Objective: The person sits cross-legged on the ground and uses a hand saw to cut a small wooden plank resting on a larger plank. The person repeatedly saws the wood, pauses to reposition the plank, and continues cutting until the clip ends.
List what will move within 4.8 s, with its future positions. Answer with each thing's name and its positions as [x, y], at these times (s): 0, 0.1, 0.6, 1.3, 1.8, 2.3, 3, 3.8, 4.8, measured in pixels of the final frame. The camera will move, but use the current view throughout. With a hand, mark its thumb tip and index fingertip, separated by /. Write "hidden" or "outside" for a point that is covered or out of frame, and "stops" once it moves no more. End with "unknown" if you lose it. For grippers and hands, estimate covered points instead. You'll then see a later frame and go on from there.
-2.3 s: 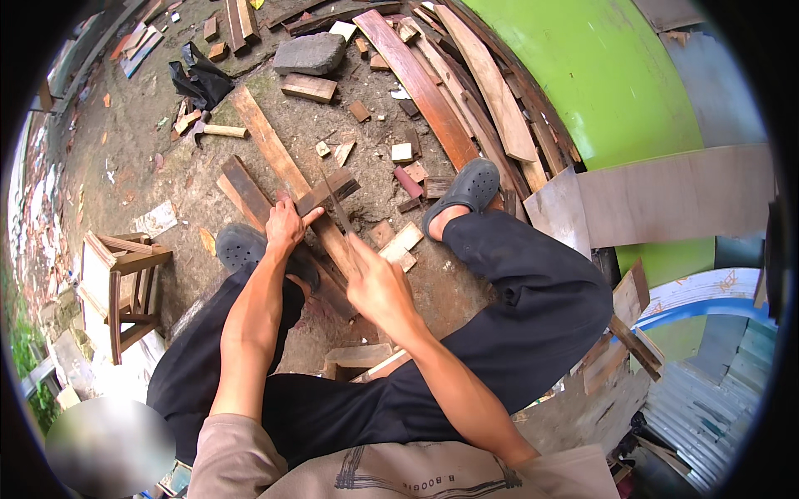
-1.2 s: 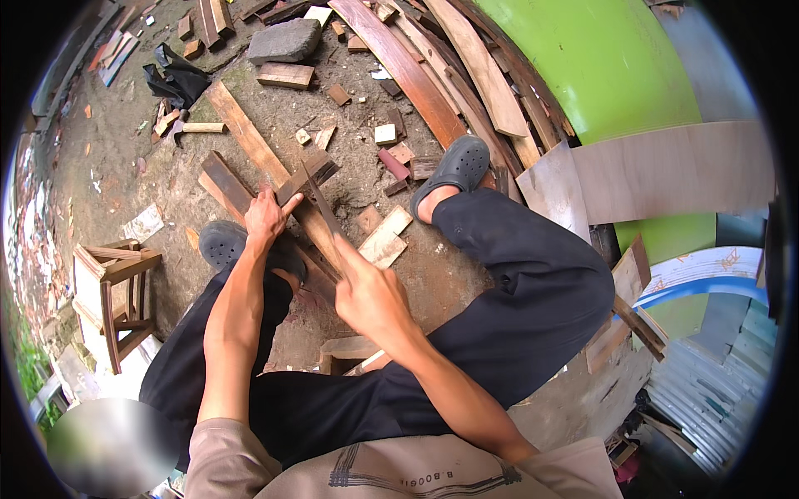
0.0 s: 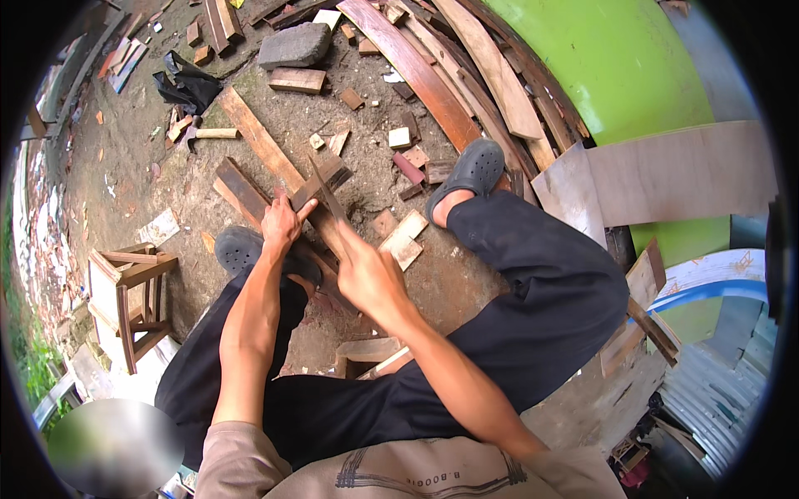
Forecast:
hand saw with wooden handle: [336, 210] [331, 191] [343, 219] [463, 245] [437, 237] [427, 232] [434, 228] [420, 226] [413, 220]
long dark wooden plank with notched end: [300, 200] [304, 196] [301, 192] [276, 223] [276, 209] [269, 222] [292, 209] [314, 198] [280, 201]
left hand: [316, 203]/[281, 198] [320, 200]/[287, 193] [313, 198]/[284, 201] [353, 166]/[321, 170] [342, 157]/[317, 170] [347, 172]/[333, 155] [339, 158]/[318, 158] [349, 144]/[336, 163] [293, 128]/[287, 134]
right hand: [353, 268]/[347, 229] [346, 235]/[342, 198] [354, 272]/[349, 232] [486, 314]/[490, 272] [468, 313]/[469, 275] [461, 307]/[461, 267] [463, 303]/[464, 263] [455, 297]/[457, 258] [447, 299]/[451, 261]

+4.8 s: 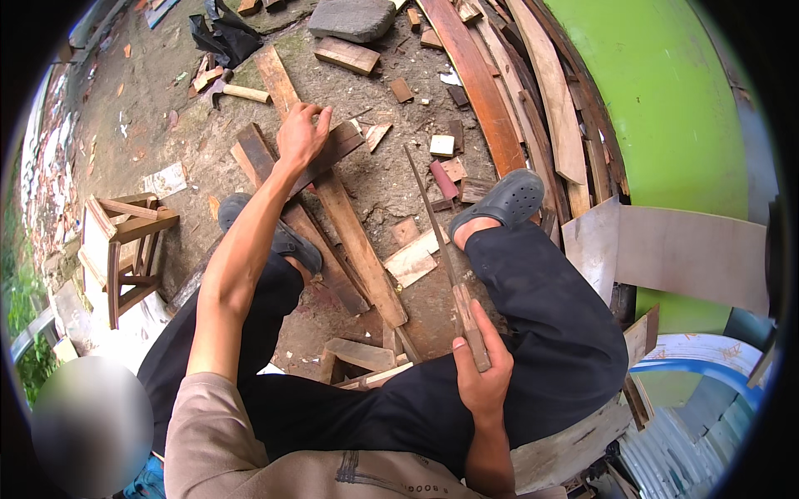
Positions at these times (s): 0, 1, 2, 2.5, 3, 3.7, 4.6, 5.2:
hand saw with wooden handle: [444, 252] [429, 253] [425, 242] [400, 246] [376, 290] [403, 243] [425, 248] [438, 219]
long dark wooden plank with notched end: [300, 185] [274, 223] [275, 224] [272, 225] [258, 245] [261, 263] [269, 255] [247, 236]
left hand: [331, 109]/[322, 113] [343, 184]/[319, 169] [343, 187]/[314, 161] [351, 202]/[318, 161] [334, 240]/[306, 212] [330, 232]/[299, 208] [306, 241]/[279, 218] [268, 233]/[248, 218]
right hand: [461, 342]/[473, 304] [460, 341]/[468, 302] [459, 333]/[468, 297] [438, 345]/[446, 306] [409, 350]/[413, 310] [442, 313]/[448, 282] [450, 318]/[459, 286] [458, 322]/[477, 280]

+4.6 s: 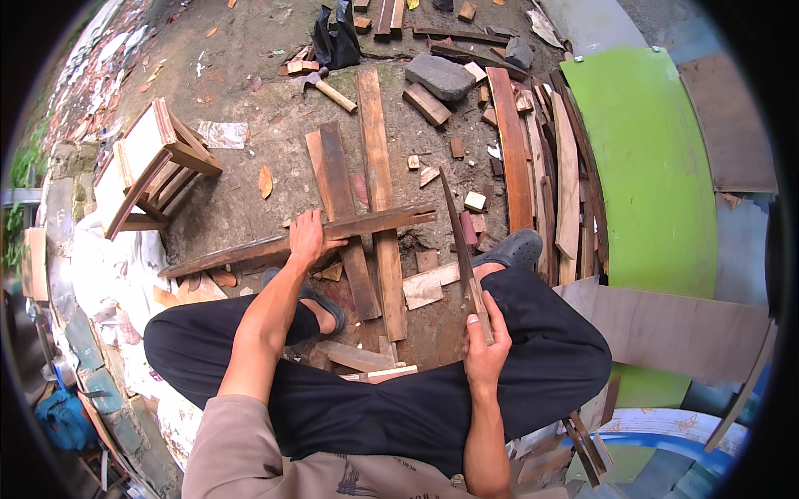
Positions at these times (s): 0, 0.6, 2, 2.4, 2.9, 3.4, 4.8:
hand saw with wooden handle: [464, 259] [497, 228] [530, 240] [531, 213] [494, 211] [426, 195] [449, 183]
long dark wooden plank with notched end: [300, 240] [298, 210] [388, 208] [379, 190] [305, 195] [260, 227] [285, 221]
left hand: [338, 240]/[322, 211] [318, 215]/[306, 194] [277, 201]/[260, 209] [259, 207]/[297, 186] [209, 211]/[232, 198] [211, 247]/[224, 249] [297, 230]/[280, 210]
right hand: [472, 317]/[481, 297] [492, 308]/[509, 281] [533, 201]/[519, 207] [533, 172]/[516, 177] [507, 160]/[486, 157] [399, 139]/[404, 135] [445, 191]/[445, 189]

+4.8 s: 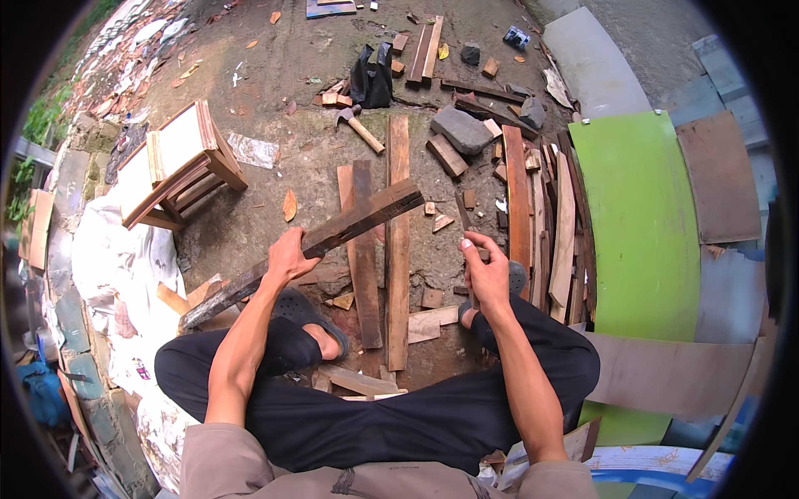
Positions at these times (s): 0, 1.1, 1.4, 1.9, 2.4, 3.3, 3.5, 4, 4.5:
hand saw with wooden handle: [469, 235] [481, 257] [509, 266] [507, 271] [494, 273] [459, 287] stops
long dark wooden plank with notched end: [308, 247] [336, 295] [330, 268] [321, 249] [322, 236] [325, 250] [323, 251] [321, 257] [317, 268]
left hand: [319, 257]/[305, 236] [278, 279]/[291, 274] [283, 245]/[292, 242] [301, 230]/[301, 244] [383, 248]/[364, 219] [404, 264]/[395, 243] [403, 268]/[395, 244] [394, 277]/[384, 246] [391, 287]/[383, 264]
right hand: [466, 241]/[464, 239] [465, 277]/[459, 285] [482, 274]/[483, 278] [498, 288]/[498, 290] [503, 317]/[511, 293] [469, 352]/[483, 323] stops

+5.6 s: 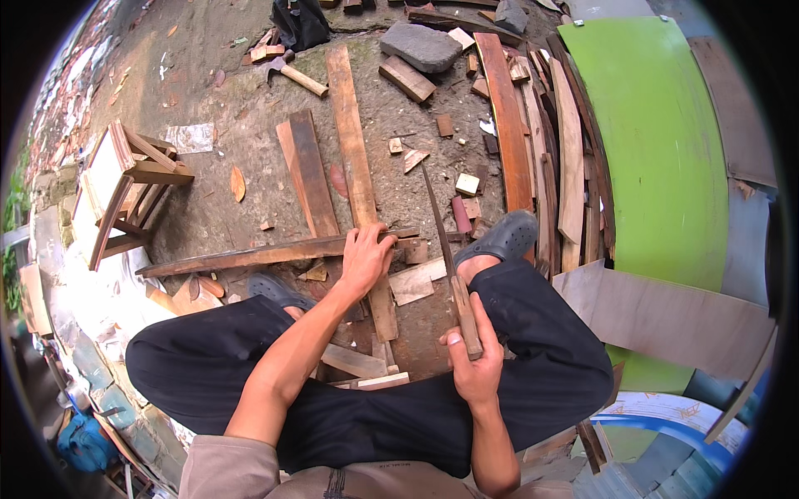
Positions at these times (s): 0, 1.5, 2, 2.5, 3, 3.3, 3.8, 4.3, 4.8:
hand saw with wooden handle: [446, 252] [441, 282] [432, 277] [441, 283] [430, 289] [427, 285] [412, 292] [411, 295] [398, 281]
long dark wooden plank with notched end: [282, 252] [275, 229] [277, 231] [276, 251] [279, 252] [279, 251] [279, 231] stops
left hand: [394, 251]/[392, 238] [351, 239]/[340, 201] [367, 233]/[358, 200] [362, 247]/[359, 228] [360, 253]/[359, 233] [360, 251]/[358, 232] [362, 233]/[352, 203] [355, 235]/[349, 201] [357, 220]/[346, 203]
right hand: [453, 334]/[473, 295] [439, 350]/[457, 310] [443, 350]/[461, 315] [445, 363]/[464, 331] [436, 366]/[455, 333] [433, 365]/[452, 330] [419, 365]/[435, 330] [418, 359]/[435, 326] [398, 337]/[419, 303]

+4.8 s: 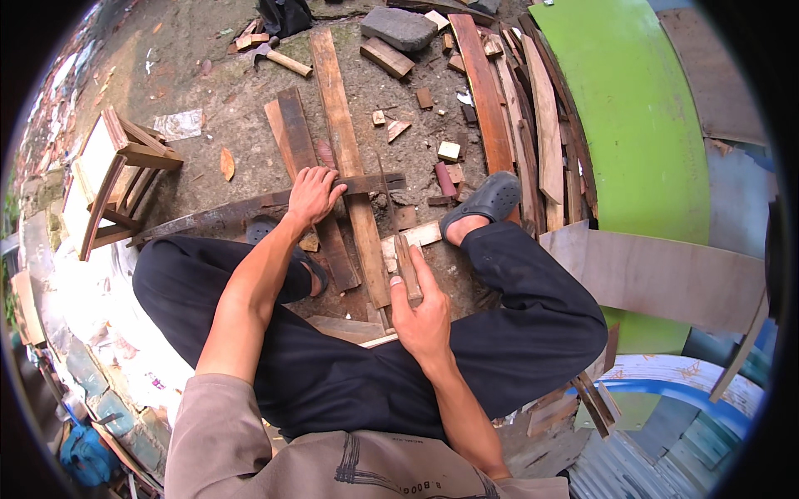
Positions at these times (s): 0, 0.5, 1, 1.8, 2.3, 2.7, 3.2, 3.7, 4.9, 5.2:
hand saw with wooden handle: [395, 225] [391, 245] [391, 245] [435, 234] [423, 207] [426, 207] [416, 182] stops
long dark wooden plank with notched end: [272, 203] [279, 205] [279, 208] [297, 202] stops
right hand: [398, 280]/[415, 247] [384, 297]/[407, 262] [378, 299]/[400, 263] [421, 283]/[436, 248] [411, 239]/[428, 212] [417, 251]/[432, 220] [404, 214]/[416, 191] [407, 215]/[421, 190] [410, 229]/[425, 200] [415, 233]/[425, 205]

